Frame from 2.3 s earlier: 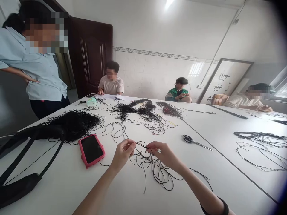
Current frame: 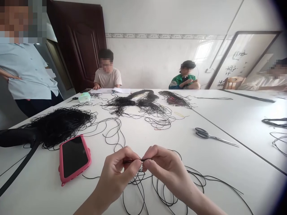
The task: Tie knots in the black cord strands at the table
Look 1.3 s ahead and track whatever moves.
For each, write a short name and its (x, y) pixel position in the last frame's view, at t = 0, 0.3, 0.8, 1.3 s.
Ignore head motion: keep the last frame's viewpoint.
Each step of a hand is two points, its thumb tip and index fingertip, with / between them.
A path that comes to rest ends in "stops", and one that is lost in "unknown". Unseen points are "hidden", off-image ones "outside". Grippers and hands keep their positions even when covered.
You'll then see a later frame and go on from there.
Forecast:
black cord strand: (143, 179) (141, 182) (141, 185) (146, 167)
loose looped black cord: (170, 191) (168, 191) (168, 190) (170, 184)
left hand: (140, 160)/(139, 169) (140, 161)/(136, 173) (140, 163)/(136, 175) (133, 150)/(127, 164)
right hand: (144, 160)/(144, 166) (143, 162)/(145, 173) (141, 162)/(142, 168) (158, 136)/(159, 144)

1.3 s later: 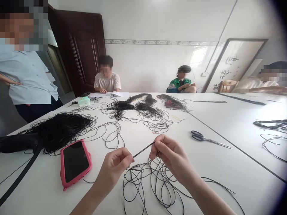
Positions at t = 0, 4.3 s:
black cord strand: (144, 170) outside
loose looped black cord: (166, 185) (214, 156)
right hand: (155, 141)/(156, 148) (180, 144)/(175, 141)

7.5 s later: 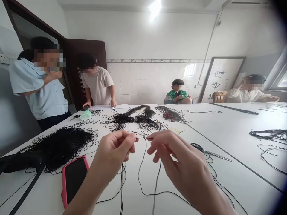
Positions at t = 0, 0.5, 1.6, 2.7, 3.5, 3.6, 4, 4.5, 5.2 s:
black cord strand: (144, 149) (143, 134) (157, 157) (159, 156) (152, 151) (152, 149) (153, 150) (157, 155) (156, 153)
left hand: (137, 133)/(133, 147) (130, 128)/(127, 141) (151, 146)/(152, 156) (153, 151)/(150, 160) (149, 141)/(148, 149) (149, 140)/(147, 145) (150, 140)/(150, 149) (152, 140)/(151, 150) (148, 137)/(147, 150)
right hand: (160, 143)/(153, 150) (156, 135)/(149, 140) (158, 145)/(154, 151) (163, 143)/(161, 147) (149, 145)/(147, 144) (149, 142)/(146, 143) (152, 140)/(151, 138) (152, 139)/(155, 131) (162, 137)/(161, 144)

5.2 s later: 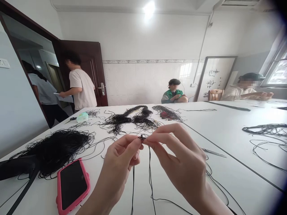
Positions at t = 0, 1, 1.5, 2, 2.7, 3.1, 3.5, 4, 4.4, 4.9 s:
black cord strand: (148, 152) (144, 152) (126, 140) (126, 148) (144, 154) (139, 149) (137, 149) (132, 149) (138, 146) (145, 148)
left hand: (141, 137)/(139, 150) (136, 138)/(135, 145) (114, 125)/(113, 129) (121, 127)/(120, 132) (142, 140)/(139, 149) (133, 132)/(132, 138) (135, 132)/(135, 139) (135, 133)/(134, 140) (138, 135)/(137, 143) (145, 145)/(142, 154)
right hand: (153, 137)/(152, 144) (149, 149)/(153, 155) (192, 139)/(200, 145) (170, 192)/(172, 184) (148, 134)/(148, 142) (143, 141)/(149, 150) (144, 145)/(142, 149) (133, 156)/(128, 157) (144, 137)/(144, 142) (153, 131)/(155, 139)

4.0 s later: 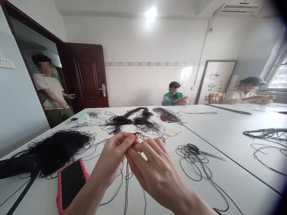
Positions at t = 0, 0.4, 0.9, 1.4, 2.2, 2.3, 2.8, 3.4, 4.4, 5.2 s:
black cord strand: (134, 149) (139, 147) (146, 149) (149, 152) (136, 158) (137, 158) (137, 158) (143, 152) (141, 152) (136, 158)
left hand: (137, 134)/(135, 140) (139, 136)/(138, 143) (146, 146)/(143, 154) (150, 151)/(147, 160) (138, 134)/(139, 141) (138, 134)/(140, 140) (137, 133)/(138, 141) (143, 138)/(142, 145) (141, 138)/(141, 147) (139, 135)/(138, 141)
right hand: (135, 157)/(130, 157) (146, 139)/(145, 143) (154, 132)/(156, 140) (158, 129)/(158, 136) (138, 145)/(141, 155) (139, 147)/(143, 157) (139, 146)/(147, 153) (150, 138)/(149, 143) (150, 135)/(150, 133) (138, 147)/(139, 153)

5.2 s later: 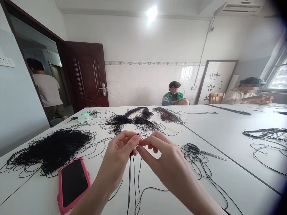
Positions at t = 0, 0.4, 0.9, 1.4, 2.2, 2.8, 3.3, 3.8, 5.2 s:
black cord strand: (137, 156) (138, 158) (141, 154) (141, 154) (141, 153) (140, 168) (149, 158) (149, 157) (145, 159)
left hand: (140, 134)/(139, 139) (141, 134)/(142, 143) (142, 136)/(141, 142) (143, 134)/(142, 142) (141, 140)/(137, 151) (144, 151)/(142, 158) (143, 140)/(149, 141) (146, 146)/(144, 156) (147, 145)/(146, 151)
right hand: (139, 146)/(140, 152) (137, 145)/(138, 155) (146, 137)/(146, 142) (146, 140)/(145, 146) (153, 137)/(153, 144) (144, 154)/(140, 157) (150, 145)/(152, 150) (152, 146)/(150, 150) (146, 155)/(143, 159)

